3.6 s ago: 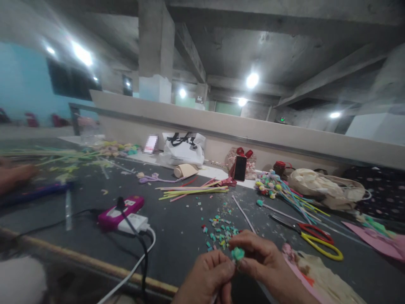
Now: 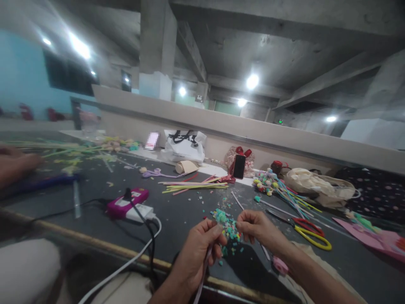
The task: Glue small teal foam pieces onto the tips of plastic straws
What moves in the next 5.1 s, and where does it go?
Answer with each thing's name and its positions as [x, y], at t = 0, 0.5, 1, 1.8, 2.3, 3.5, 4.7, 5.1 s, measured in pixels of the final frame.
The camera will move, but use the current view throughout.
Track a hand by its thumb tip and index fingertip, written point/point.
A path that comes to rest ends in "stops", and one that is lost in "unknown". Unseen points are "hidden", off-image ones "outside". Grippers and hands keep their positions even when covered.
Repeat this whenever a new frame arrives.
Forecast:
pale lilac straw with teal foam flower tip: [211, 245] [209, 243] [205, 243] [206, 245] [208, 247] [205, 246] [216, 249] [258, 263]
pink hot glue gun: [282, 267] [282, 267] [282, 267] [282, 267] [282, 267] [282, 267] [293, 265] [316, 262]
left hand: [223, 224]/[221, 234] [220, 224]/[218, 230] [216, 222]/[212, 225] [218, 226]/[214, 228] [218, 234]/[215, 234] [213, 229]/[214, 235] [227, 235]/[223, 249] [270, 247]/[268, 259]
right hand: [236, 225]/[240, 230] [229, 231]/[227, 230] [219, 227]/[218, 222] [220, 230]/[223, 235] [222, 233]/[223, 239] [219, 234]/[221, 239] [301, 275]/[296, 265] [310, 259]/[306, 261]

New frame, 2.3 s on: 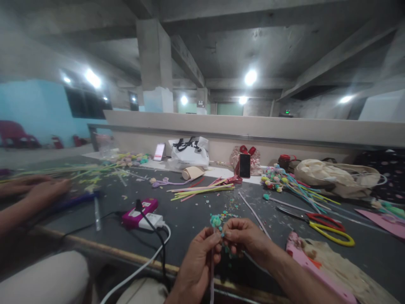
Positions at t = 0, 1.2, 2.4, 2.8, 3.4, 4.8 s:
pale lilac straw with teal foam flower tip: [213, 249] [211, 248] [220, 251] [262, 263] [304, 261] [221, 252]
pink hot glue gun: [306, 262] [306, 262] [307, 263] [335, 260] [356, 249] [254, 263]
left hand: [222, 236]/[219, 236] [217, 231]/[219, 238] [229, 237]/[228, 250] [274, 246]/[273, 258] [307, 237]/[306, 242] [228, 240]/[227, 250]
right hand: [225, 235]/[227, 241] [222, 236]/[225, 241] [316, 274]/[309, 263] [323, 256]/[320, 258] [342, 241]/[333, 246] [245, 243]/[237, 242]

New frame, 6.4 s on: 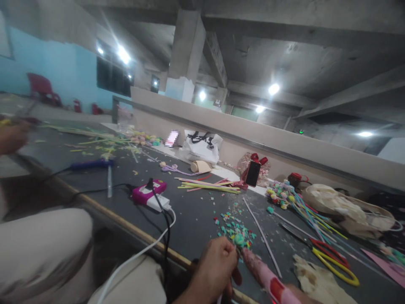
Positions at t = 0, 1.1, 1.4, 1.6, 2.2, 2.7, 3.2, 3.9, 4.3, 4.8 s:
pale lilac straw with teal foam flower tip: [234, 258] [230, 267] [238, 275] [235, 275] [248, 274] [251, 282] [252, 285] [254, 294] [254, 291] [245, 287]
pink hot glue gun: [269, 279] [310, 290] [321, 293] stops
small teal foam piece: hidden hidden hidden [253, 268] [265, 270] [258, 280] hidden hidden hidden hidden
left hand: [239, 252]/[238, 264] [245, 248]/[240, 278] [250, 254]/[248, 291] [249, 254]/[247, 289] [250, 282]/[250, 289] [246, 291]/outside [244, 295]/outside outside [245, 300]/outside [252, 289]/outside

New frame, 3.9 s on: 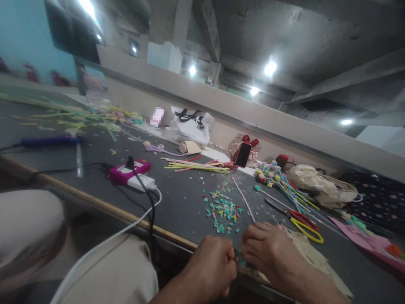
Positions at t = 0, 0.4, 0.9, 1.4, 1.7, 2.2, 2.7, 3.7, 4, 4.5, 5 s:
pale lilac straw with teal foam flower tip: [238, 259] [237, 257] [229, 256] [234, 256] [234, 254] [217, 224] [227, 218] [225, 239] stops
left hand: [227, 269]/[236, 275] [229, 265]/[234, 274] [236, 256]/[232, 272] [233, 261]/[233, 276] [239, 257]/[235, 274] [230, 213]/[228, 217] [229, 219]/[230, 215] [225, 240]/[222, 211] [225, 239]/[222, 212] [224, 237]/[221, 214] [210, 251]/[217, 205]
right hand: [243, 250]/[250, 262] [247, 251]/[251, 264] [254, 280]/[241, 229] [245, 271]/[231, 247] [244, 276]/[233, 241] [234, 228]/[230, 228] [226, 221]/[226, 230] [227, 250]/[228, 256] [226, 249]/[227, 255] [225, 249]/[227, 256] [230, 246]/[230, 254]

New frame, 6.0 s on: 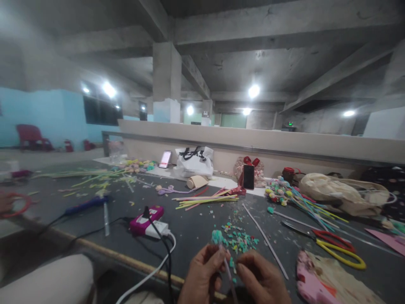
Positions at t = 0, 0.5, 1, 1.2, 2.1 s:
left hand: [225, 251]/[224, 257] [225, 250]/[223, 259] [227, 252]/[225, 262] [227, 252]/[226, 259] [206, 239]/[206, 261]
right hand: [238, 268]/[236, 275] [235, 268]/[234, 278] [228, 271]/[225, 277] [229, 272]/[228, 279] [234, 274]/[240, 288]

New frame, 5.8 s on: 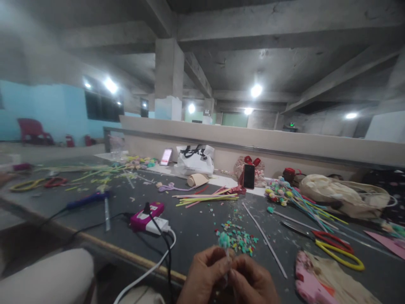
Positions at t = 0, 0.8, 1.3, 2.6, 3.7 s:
pale lilac straw with teal foam flower tip: [228, 260] [227, 266] [231, 269] [229, 265] [278, 300]
pink hot glue gun: [313, 286] [313, 286] [313, 286] [313, 286] [327, 284]
left hand: [232, 259]/[232, 260] [232, 258]/[227, 262] [236, 266]/[228, 273] [232, 264]/[228, 269] [279, 285]/[278, 297]

